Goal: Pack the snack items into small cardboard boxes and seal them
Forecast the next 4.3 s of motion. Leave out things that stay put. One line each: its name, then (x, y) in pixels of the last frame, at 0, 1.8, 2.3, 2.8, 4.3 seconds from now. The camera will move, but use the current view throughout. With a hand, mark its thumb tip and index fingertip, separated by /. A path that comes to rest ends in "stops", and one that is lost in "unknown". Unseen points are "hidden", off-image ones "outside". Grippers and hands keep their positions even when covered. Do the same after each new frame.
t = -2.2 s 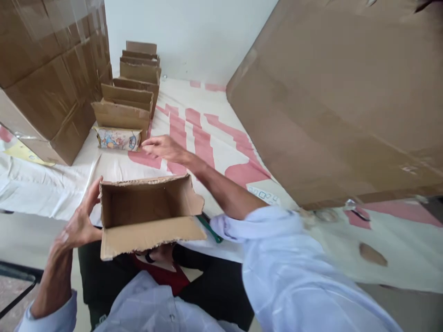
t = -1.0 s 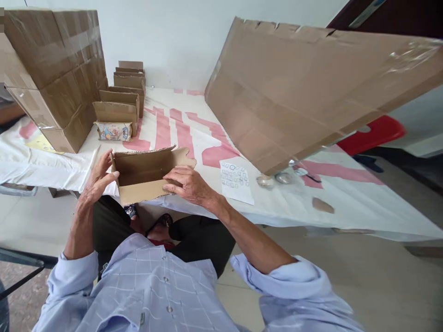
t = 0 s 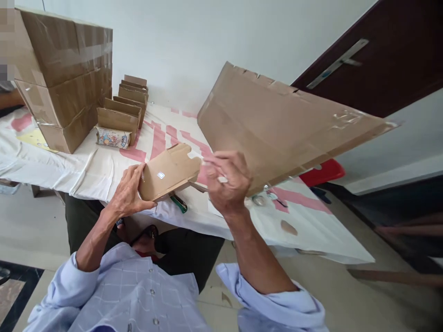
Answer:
open small cardboard box: (170, 172) (153, 173) (142, 168) stops
small white sticker: (161, 175) (248, 150) hidden hidden hidden
left hand: (153, 204)/(148, 163) (136, 197)/(125, 161) (130, 193)/(122, 167) (131, 194)/(122, 168) (133, 196)/(122, 172)
right hand: (204, 165)/(196, 164) (250, 149)/(249, 154) (242, 193)/(244, 196) (230, 197)/(228, 198) (228, 197)/(224, 197)

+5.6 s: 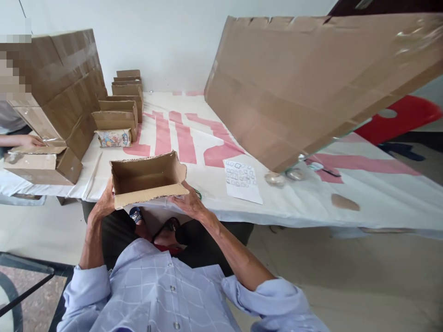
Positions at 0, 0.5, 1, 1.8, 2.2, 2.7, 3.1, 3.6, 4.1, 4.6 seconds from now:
open small cardboard box: hidden (141, 172) (110, 141) (112, 136) stops
green utility knife: (198, 194) (198, 194) (198, 194) (181, 172) (183, 170) (186, 171) stops

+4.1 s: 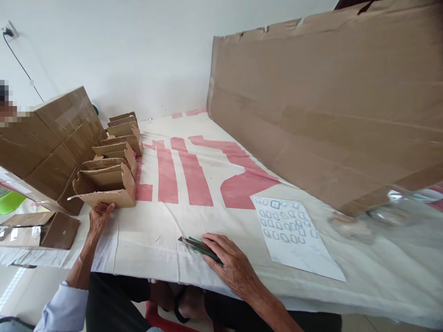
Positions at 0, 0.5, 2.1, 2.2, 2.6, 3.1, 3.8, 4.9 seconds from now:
open small cardboard box: (105, 187) (106, 187) (110, 166) (112, 166) (108, 178) stops
taped small cardboard box: (39, 231) (39, 231) (39, 231) (39, 231) (39, 231) (39, 231) (39, 231) (53, 233)
green utility knife: (201, 248) (201, 248) (197, 249) (201, 252) (201, 251) (222, 240) (233, 244) (233, 238)
left hand: (113, 203)/(110, 211) (114, 203)/(110, 210) (118, 177)/(114, 174) (120, 179)/(116, 176) (136, 212)/(130, 205) (153, 273)/(150, 258) (137, 281)/(136, 268) (26, 236)/(20, 237)
right hand: (206, 250)/(199, 241) (207, 251)/(199, 242) (204, 247)/(197, 239) (203, 246)/(197, 238) (203, 242)/(198, 235) (227, 232)/(224, 227) (239, 237)/(237, 229) (237, 234)/(236, 227)

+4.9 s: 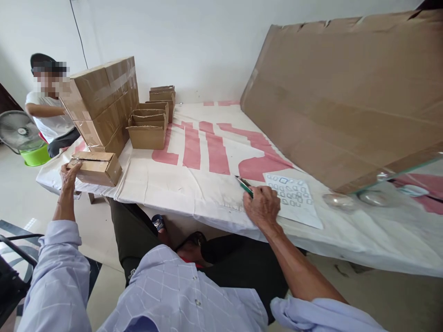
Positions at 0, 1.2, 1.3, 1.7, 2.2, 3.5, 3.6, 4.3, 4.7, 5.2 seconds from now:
taped small cardboard box: (96, 168) (175, 183) (178, 183) (193, 181) (194, 180) (185, 179) (184, 180) (184, 181) (182, 184) (182, 184)
green utility knife: (245, 186) (241, 199) stops
left hand: (80, 163)/(74, 164) (156, 193)/(148, 166) (158, 198)/(150, 166) (178, 208)/(162, 162) (184, 207)/(167, 169) (194, 210)/(173, 169) stops
right hand: (246, 193)/(245, 190) (205, 182)/(203, 177) (209, 180)/(207, 177) (228, 178)/(225, 181) (232, 176)/(228, 180) (181, 182)/(176, 183) (181, 182)/(177, 184) (181, 180)/(175, 180) stops

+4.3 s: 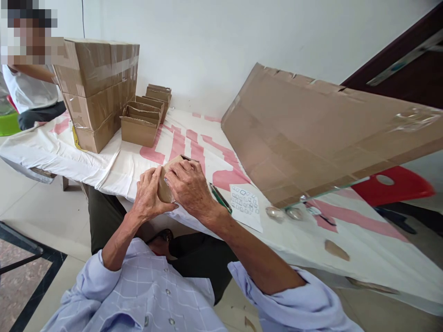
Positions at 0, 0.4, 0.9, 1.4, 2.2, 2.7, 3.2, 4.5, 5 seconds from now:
taped small cardboard box: (170, 179) (168, 181) (167, 182) (167, 182) (164, 173) (168, 169) (162, 168) (162, 170) (162, 175)
left hand: (174, 206)/(164, 165) (175, 207)/(164, 165) (174, 206)/(164, 165) (174, 205)/(164, 165) (153, 191)/(141, 158) (159, 193)/(153, 159) (152, 189)/(147, 160) (149, 190)/(144, 160) unknown
right hand: (170, 177)/(163, 176) (168, 176)/(164, 174) (168, 175)/(163, 174) (169, 174)/(162, 175) (290, 194)/(289, 197) (268, 208)/(265, 210) (264, 205)/(257, 205) (262, 205)/(253, 204) (259, 208)/(253, 206)

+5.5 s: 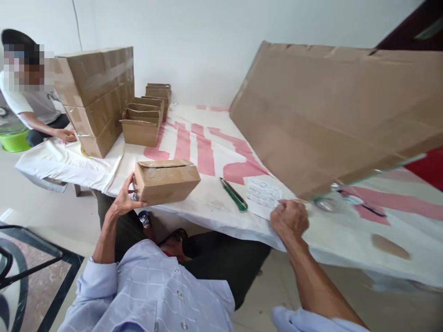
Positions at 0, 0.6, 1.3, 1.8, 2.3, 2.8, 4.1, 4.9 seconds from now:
taped small cardboard box: (166, 181) (162, 183) (164, 183) (171, 184) (159, 187) (157, 191) stops
left hand: (147, 204)/(135, 171) (142, 203)/(132, 171) (145, 199)/(135, 170) (152, 200)/(143, 168) (141, 201)/(135, 174) (138, 205)/(135, 179) (144, 206)/(143, 184) (142, 200)/(141, 178)
right hand: (273, 199)/(269, 204) (195, 181)/(192, 179) (197, 179)/(194, 175) (203, 180)/(197, 181) (193, 188)/(188, 188) (192, 196)/(189, 192) (187, 195)/(187, 189) (185, 191)/(184, 189)

